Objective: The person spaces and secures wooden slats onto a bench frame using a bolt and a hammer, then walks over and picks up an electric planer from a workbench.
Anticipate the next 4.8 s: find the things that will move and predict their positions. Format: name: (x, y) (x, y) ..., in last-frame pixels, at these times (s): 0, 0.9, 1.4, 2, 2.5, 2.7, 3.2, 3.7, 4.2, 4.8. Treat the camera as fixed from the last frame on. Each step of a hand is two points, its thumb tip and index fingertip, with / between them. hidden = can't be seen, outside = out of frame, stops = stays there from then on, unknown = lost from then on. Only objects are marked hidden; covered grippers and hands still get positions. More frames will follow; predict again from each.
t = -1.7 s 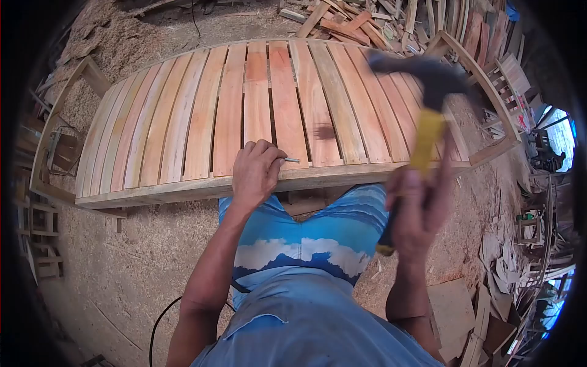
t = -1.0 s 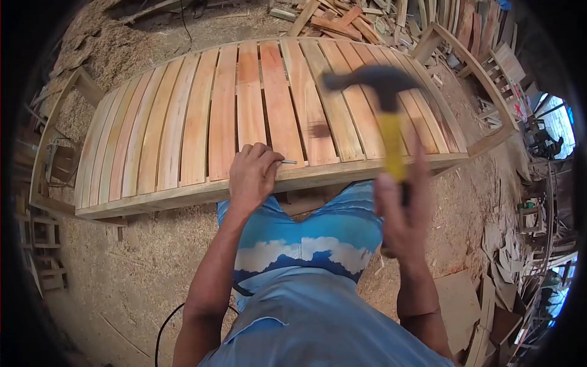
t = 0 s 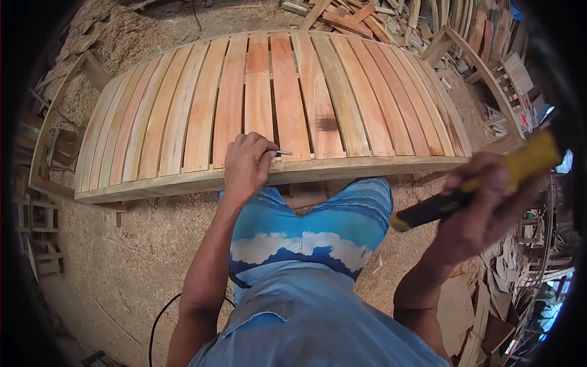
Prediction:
claw hammer with yellow and black handle: (518, 163) (434, 171) (477, 178) (529, 192) (396, 166) (497, 183) (503, 188) (526, 210) (532, 211) (400, 156)
small metal bolt: (283, 152) (283, 155) (302, 131) (318, 152) (318, 152) (319, 152) (330, 148) (330, 151) (326, 152) (300, 131)
left hand: (271, 153)/(273, 149) (272, 155)/(274, 150) (291, 136)/(292, 131) (308, 152)/(309, 149) (308, 154)/(310, 151) (308, 152)/(311, 149) (318, 148)/(321, 143) (321, 152)/(321, 148) (317, 151)/(319, 149) (288, 137)/(288, 134)
right hand: (507, 175)/(534, 143) (391, 176)/(437, 137) (436, 186)/(473, 154) (524, 198)/(527, 165) (394, 189)/(415, 146) (444, 184)/(481, 151) (495, 204)/(512, 171) (533, 213)/(527, 186) (527, 214)/(523, 174) (409, 171)/(409, 144)

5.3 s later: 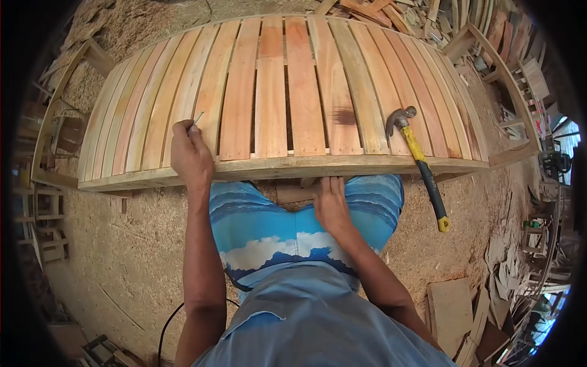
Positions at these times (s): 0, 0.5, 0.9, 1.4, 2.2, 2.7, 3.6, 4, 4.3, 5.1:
claw hammer with yellow and black handle: (417, 156) (417, 156) (417, 156) (417, 156) (417, 156) (417, 156) (417, 156) (416, 155) (413, 161) (278, 179)
small metal bolt: (197, 119) (195, 118) (199, 114) (203, 114) (207, 115) (209, 121) (213, 123) (214, 125) (221, 129) (192, 125)
brown wooden support block: (297, 192) (293, 193) (304, 192) (278, 192) (253, 191) (253, 196) (255, 196) (267, 192) stops
left hand: (193, 127)/(192, 125) (191, 127)/(190, 124) (195, 124)/(194, 121) (198, 123)/(198, 119) (203, 124)/(202, 121) (204, 130)/(204, 124) (207, 129)/(208, 124) (205, 132)/(208, 126) (211, 132)/(214, 128) (185, 134)/(185, 127)
right hand: (316, 189)/(324, 178) (298, 172)/(309, 163) (330, 169)/(339, 158) (298, 180)/(308, 177) (247, 182)/(263, 160) (244, 182)/(253, 163) (248, 181)/(263, 163) (415, 168)/(435, 154) (410, 187)/(421, 182) (271, 198)/(271, 161)

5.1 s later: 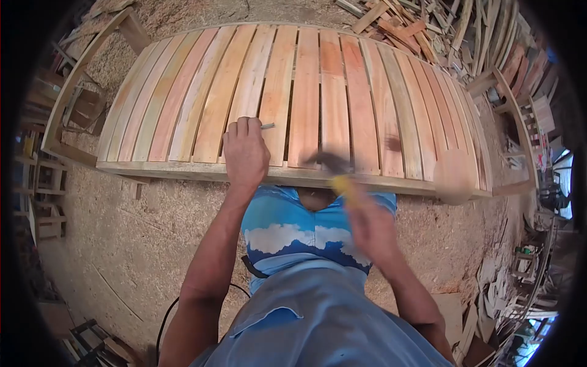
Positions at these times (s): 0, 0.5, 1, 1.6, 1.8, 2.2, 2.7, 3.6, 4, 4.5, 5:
claw hammer with yellow and black handle: (347, 191) (349, 188) (415, 183) (393, 195) (498, 200) (378, 201) (375, 203) (380, 201) (522, 237) (373, 211) (543, 240)
small metal bolt: (266, 127) (267, 126) (269, 125) (328, 163) (330, 164) (330, 166) (330, 166) (340, 165) (341, 163) (308, 147) (301, 159)
left hand: (257, 134)/(258, 127) (258, 133)/(258, 129) (260, 130)/(262, 124) (318, 163)/(322, 160) (319, 164)/(323, 160) (319, 165)/(323, 162) (318, 169)/(322, 166) (331, 162)/(333, 158) (331, 163)/(333, 159) (296, 150)/(298, 143) (292, 159)/(293, 154)
right hand: (352, 208)/(361, 178) (358, 203)/(365, 172) (397, 198)/(418, 168) (394, 210)/(412, 178) (487, 222)/(518, 189) (379, 217)/(392, 185) (379, 216)/(396, 186) (391, 212)/(406, 178) (502, 230)/(533, 208) (372, 225)/(388, 194) (554, 254)/(564, 219)

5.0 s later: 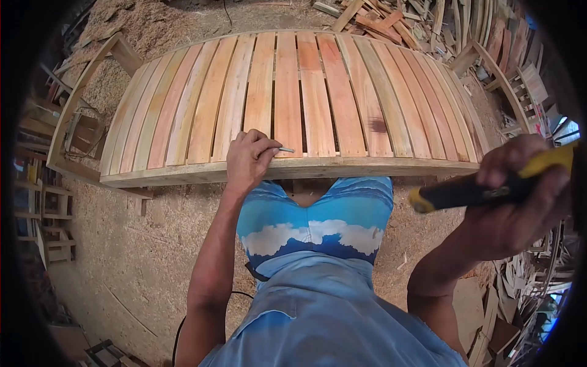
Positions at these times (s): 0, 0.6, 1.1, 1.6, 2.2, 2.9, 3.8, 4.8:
claw hammer with yellow and black handle: (541, 167) (415, 146) (333, 161) (390, 145) (548, 152) (508, 141) (534, 154) (390, 139)
small metal bolt: (284, 150) (280, 146) (281, 147) (284, 150) (275, 152) (281, 150) (276, 153) (217, 123)
left hand: (276, 151)/(277, 146) (272, 148)/(273, 144) (273, 153)/(273, 149) (275, 151)/(276, 147) (265, 153)/(268, 149) (273, 150)/(274, 147) (265, 153)/(268, 149) (210, 127)/(207, 125)
right hand: (558, 173)/(556, 131) (408, 164)/(435, 120) (337, 186)/(341, 146) (365, 164)/(393, 118) unknown

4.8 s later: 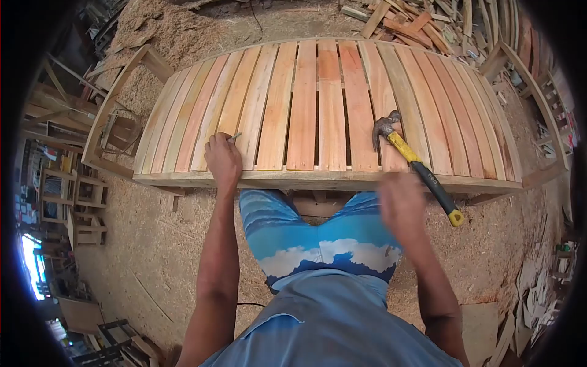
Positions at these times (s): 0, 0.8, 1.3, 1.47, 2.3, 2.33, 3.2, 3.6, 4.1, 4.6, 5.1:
small metal bolt: (236, 137) (208, 151) hidden hidden hidden hidden hidden hidden hidden hidden hidden
brown wooden support block: (317, 204) (308, 200) (302, 206) (312, 210) (316, 204) (315, 204) (252, 196) hidden hidden hidden hidden
left hand: (229, 140)/(227, 138) (213, 154)/(195, 141) (282, 216)/(286, 218) (305, 210)/(312, 214) (303, 198)/(301, 205) (300, 198)/(297, 206) (217, 198)/(228, 192) (195, 161)/(203, 165) (191, 163)/(197, 163) (190, 162)/(200, 163) (191, 164)/(202, 166)
right hand: (382, 192)/(381, 177) (304, 187)/(307, 177) (307, 190)/(314, 183) (307, 192)/(314, 186) (318, 192)/(324, 186) (317, 192)/(324, 186) (258, 191)/(264, 185) (252, 188)/(254, 181) (251, 184)/(252, 178) (258, 183)/(259, 176) (270, 185)/(274, 180)

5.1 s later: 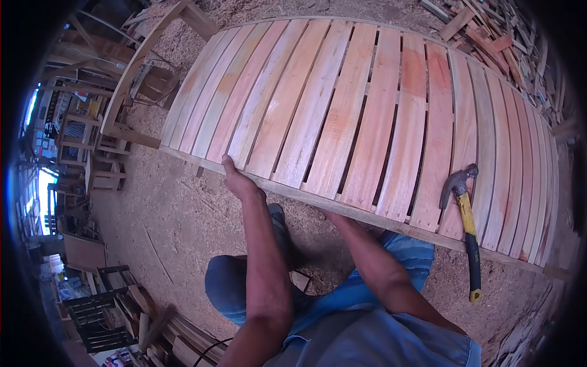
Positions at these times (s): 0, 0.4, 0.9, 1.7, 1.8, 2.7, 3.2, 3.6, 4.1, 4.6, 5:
claw hammer with yellow and black handle: (469, 225) (469, 225) (469, 225) (466, 224) (466, 229) outside (258, 226) (292, 219) hidden (283, 233) hidden
small metal bolt: hidden hidden hidden hidden hidden (263, 139) (260, 134) (263, 161) (274, 172) (269, 174) (265, 169)
left hand: (223, 155)/(237, 154) (222, 154)/(228, 177) (223, 152)/(227, 175) (249, 145)/(253, 129) (249, 144)/(255, 122) (253, 147)/(261, 134) (250, 143)/(254, 133) (253, 158)/(256, 155) (263, 170)/(268, 166) (261, 170)/(263, 166) (255, 164)/(259, 163)
right hand: (311, 190)/(316, 182) (310, 198)/(315, 189) (308, 198)/(317, 186) (455, 207)/(471, 192) (451, 207)/(470, 192) outside (230, 227)/(244, 201) (277, 228)/(296, 202) unknown

